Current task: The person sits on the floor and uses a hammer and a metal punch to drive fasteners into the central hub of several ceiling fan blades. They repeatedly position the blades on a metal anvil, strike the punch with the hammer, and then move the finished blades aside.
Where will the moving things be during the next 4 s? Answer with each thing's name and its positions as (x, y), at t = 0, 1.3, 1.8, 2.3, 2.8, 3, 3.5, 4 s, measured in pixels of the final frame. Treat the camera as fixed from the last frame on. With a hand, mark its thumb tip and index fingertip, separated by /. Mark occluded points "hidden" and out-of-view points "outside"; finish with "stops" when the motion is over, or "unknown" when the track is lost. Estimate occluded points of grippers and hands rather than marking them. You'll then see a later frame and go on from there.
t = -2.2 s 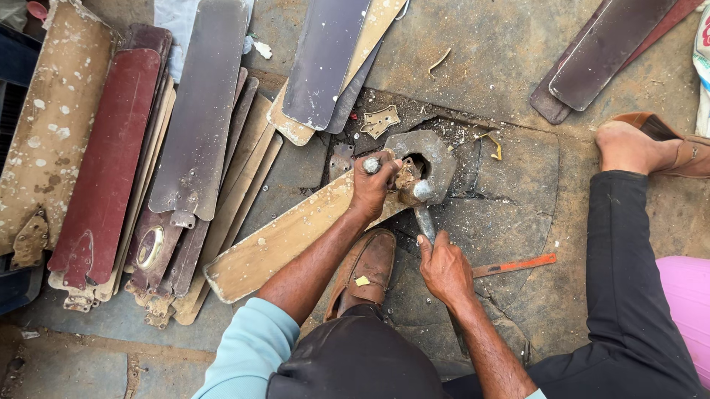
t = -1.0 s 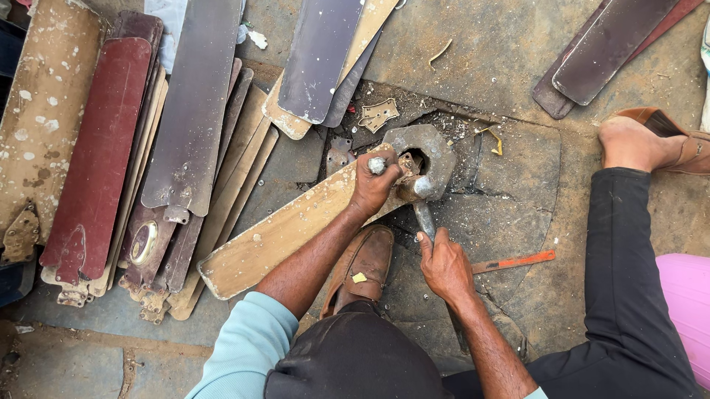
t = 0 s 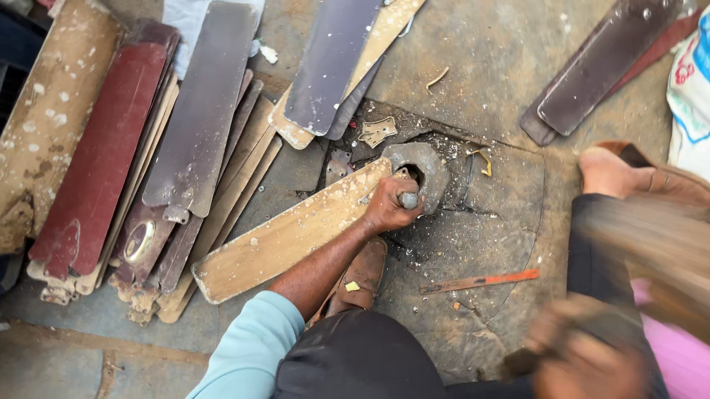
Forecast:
hammer: (627, 288) (633, 324) (450, 259) (425, 245) (430, 253) (435, 265) (445, 267) (638, 325)
metal punch: (407, 201) (411, 190) (389, 175) (348, 173) (354, 179) (376, 169) (399, 191) (419, 204)
tan speckled fan blade: (297, 233) (292, 231) (295, 238) (324, 238) (324, 230) (327, 232) (321, 230) (318, 231)
left hand: (420, 201)/(406, 204) (424, 192)/(411, 192) (404, 176)/(402, 181) (370, 168)/(362, 180) (380, 180)/(381, 176) (400, 166)/(398, 176) (421, 195)/(402, 199) (423, 207)/(423, 207)
right hand: (582, 346)/(554, 326) (499, 267)/(488, 266) (451, 276)/(445, 297) (423, 256)/(425, 276) (432, 263)/(424, 283) (436, 275)/(426, 294) (446, 283)/(435, 301) (508, 302)/(495, 296)

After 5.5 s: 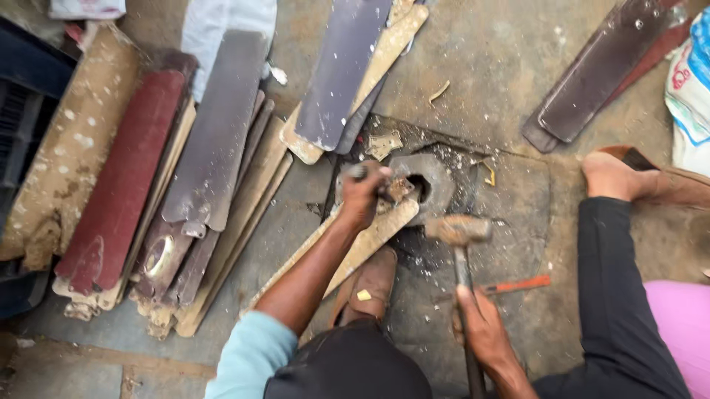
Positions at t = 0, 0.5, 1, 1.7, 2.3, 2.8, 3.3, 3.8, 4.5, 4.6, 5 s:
hammer: (463, 272) (435, 306) (432, 308) (434, 308) (436, 308) (436, 311) (435, 308) (534, 274) (604, 272) (573, 272) (479, 273)
metal punch: (357, 174) (335, 217) (348, 221) (360, 202) (376, 183) (386, 184) (393, 192) (421, 213) (422, 205) (423, 197) (425, 222)
tan speckled fan blade: (342, 249) (341, 256) (352, 259) (362, 244) (367, 238) (366, 238) (362, 237) (342, 240) (337, 241) (335, 234) (337, 258)
small rusty tan blade bracket: hidden (390, 202) (406, 214) (416, 192) (419, 189) (424, 189) (426, 185) (421, 183) hidden hidden hidden
left hand: (386, 174)/(379, 181) (343, 228)/(336, 222) (354, 231)/(352, 227) (368, 208)/(362, 204) (400, 175)/(399, 192) (409, 175)/(406, 194) (422, 188)/(406, 202) (439, 213)/(420, 215) (434, 206)/(423, 205) (435, 205)/(422, 206) (431, 215)/(424, 208)
right hand: (461, 287)/(455, 306) (438, 316)/(436, 338) (433, 317)/(431, 340) (437, 316)/(433, 339) (438, 314)/(434, 338) (438, 315)/(434, 339) (437, 314)/(434, 338) (496, 319)/(505, 322) (524, 292)/(533, 288) (553, 278)/(561, 273) (473, 304)/(492, 295)

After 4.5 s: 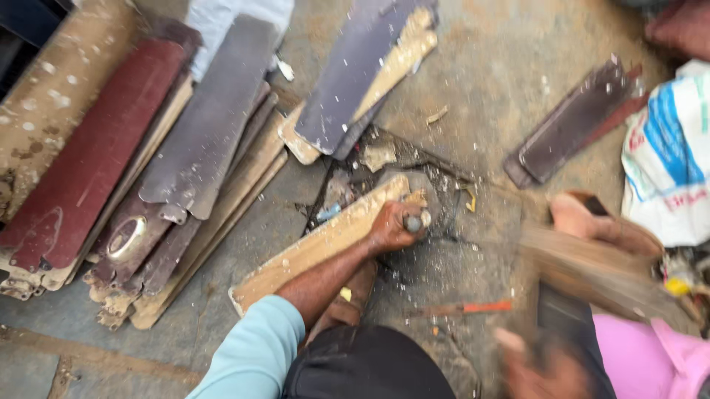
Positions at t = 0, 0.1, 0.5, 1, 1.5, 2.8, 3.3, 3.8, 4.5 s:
hammer: (571, 305) (544, 302) (456, 295) (534, 322) (426, 317) (435, 313) (524, 342) (532, 362) (549, 349)
metal punch: (412, 223) (414, 215) (415, 238) (412, 227) (336, 188) (370, 216) (397, 238) (397, 224) (393, 221)
tan speckled fan blade: (324, 246) (323, 239) (321, 263) (322, 251) (346, 251) (338, 252) (320, 251) (317, 245) (309, 244)
left hand: (423, 225)/(412, 223) (423, 224)/(412, 223) (420, 233)/(414, 225) (419, 238)/(413, 224) (368, 190)/(361, 201) (402, 213)/(394, 220) (418, 244)/(397, 237) (405, 224)/(401, 224) (400, 226)/(398, 223)
right hand: (498, 317)/(506, 314) (526, 306)/(533, 302) (448, 324)/(466, 317) (452, 303)/(462, 302) (413, 349)/(421, 350) (420, 341)/(427, 340) (450, 292)/(458, 289) (480, 278)/(487, 271) (454, 299)/(457, 294)

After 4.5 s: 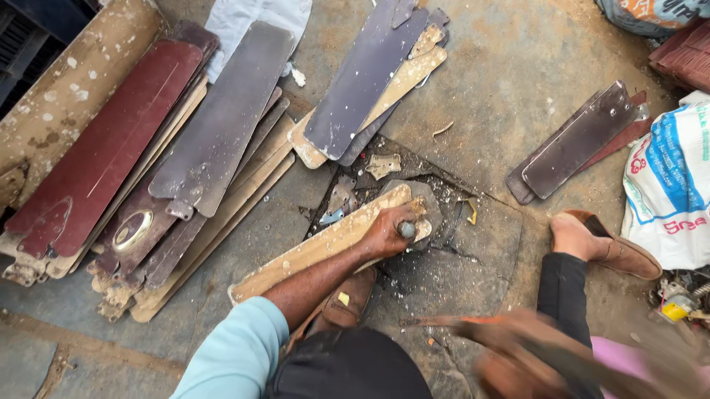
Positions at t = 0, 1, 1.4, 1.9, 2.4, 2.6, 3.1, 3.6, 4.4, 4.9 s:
hammer: (560, 360) (444, 334) (440, 339) (443, 341) (446, 346) (449, 348) (446, 349) (449, 344) stops
metal punch: (406, 229) (407, 297) (414, 268) stops
tan speckled fan blade: (324, 248) (341, 255) (368, 253) (384, 237) (354, 245) (352, 243) (362, 236) (411, 240) (469, 212) (409, 168)
small rusty tan blade bracket: hidden (413, 215) (432, 230) (417, 262) (405, 289) stops
left hand: (413, 234)/(411, 231) (401, 291)/(402, 246) (367, 260)/(367, 238) (364, 254)/(363, 249) (361, 273)/(393, 255) (355, 278)/(385, 255) (330, 255)/(351, 222) (389, 267)/(360, 244) (437, 251)/(427, 236) (385, 226)/(357, 220)
right hand: (465, 307)/(468, 302) (439, 340)/(432, 354) (430, 339)/(430, 354) (432, 334)/(429, 347) (438, 337)/(432, 348) (440, 338)/(434, 349) (439, 340)/(429, 349) (444, 334)/(431, 343) (438, 335)/(426, 344) (436, 332)/(427, 343)

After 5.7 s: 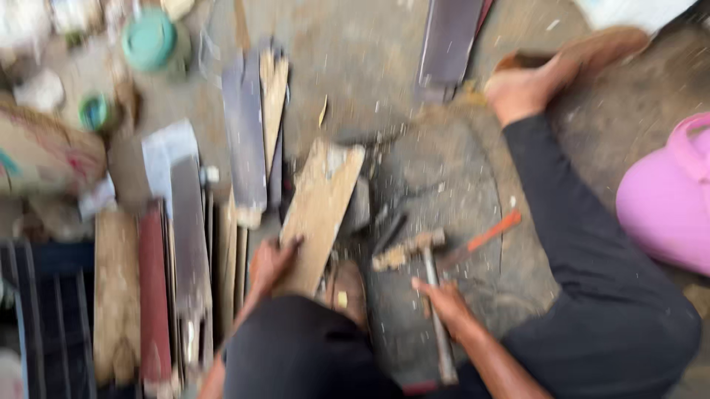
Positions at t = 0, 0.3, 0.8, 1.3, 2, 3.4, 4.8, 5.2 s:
hammer: (433, 283) (436, 286) (436, 288) (438, 288) (366, 227) (375, 214) (437, 275) (442, 275)
tan speckled fan blade: (316, 216) (326, 213) (331, 236) (326, 245) (328, 255) (339, 259) (343, 245) (370, 206)
left hand: (300, 238)/(284, 249) (307, 247)/(298, 242) (305, 280)/(320, 248) (322, 299)/(315, 250) (321, 306)/(314, 257) (318, 311)/(312, 261) (306, 277)/(314, 273) (328, 216)/(336, 208)
right hand: (414, 285)/(426, 302) (418, 285)/(420, 296) (420, 288)/(425, 298) (422, 292)/(429, 299) (372, 245)/(389, 248) (372, 242)/(388, 245) (425, 292)/(437, 299) (428, 290)/(440, 296)

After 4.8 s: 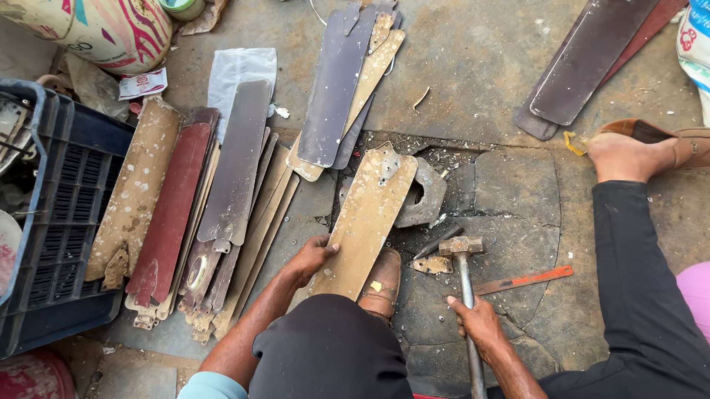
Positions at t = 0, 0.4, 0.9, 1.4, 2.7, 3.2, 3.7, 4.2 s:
tan speckled fan blade: (362, 227) (404, 201) (575, 60) stops
purple-grey fan blade: (335, 85) (335, 85) (335, 85) (335, 85) (335, 85) (334, 67) (342, 79) (376, 214)
left hand: (337, 245)/(344, 244) (394, 195)/(400, 189) (451, 148)/(447, 135) (237, 306)/(245, 293) (325, 213)/(318, 197) (340, 146)/(307, 114) (327, 172)/(303, 131) (341, 301)/(329, 252)
right hand: (450, 300)/(458, 310) (450, 299)/(458, 309) (456, 298)/(463, 303) (456, 286)/(454, 290) (463, 280)/(462, 286) (443, 307)/(452, 312) (445, 301)/(453, 311) (440, 298)/(447, 306)

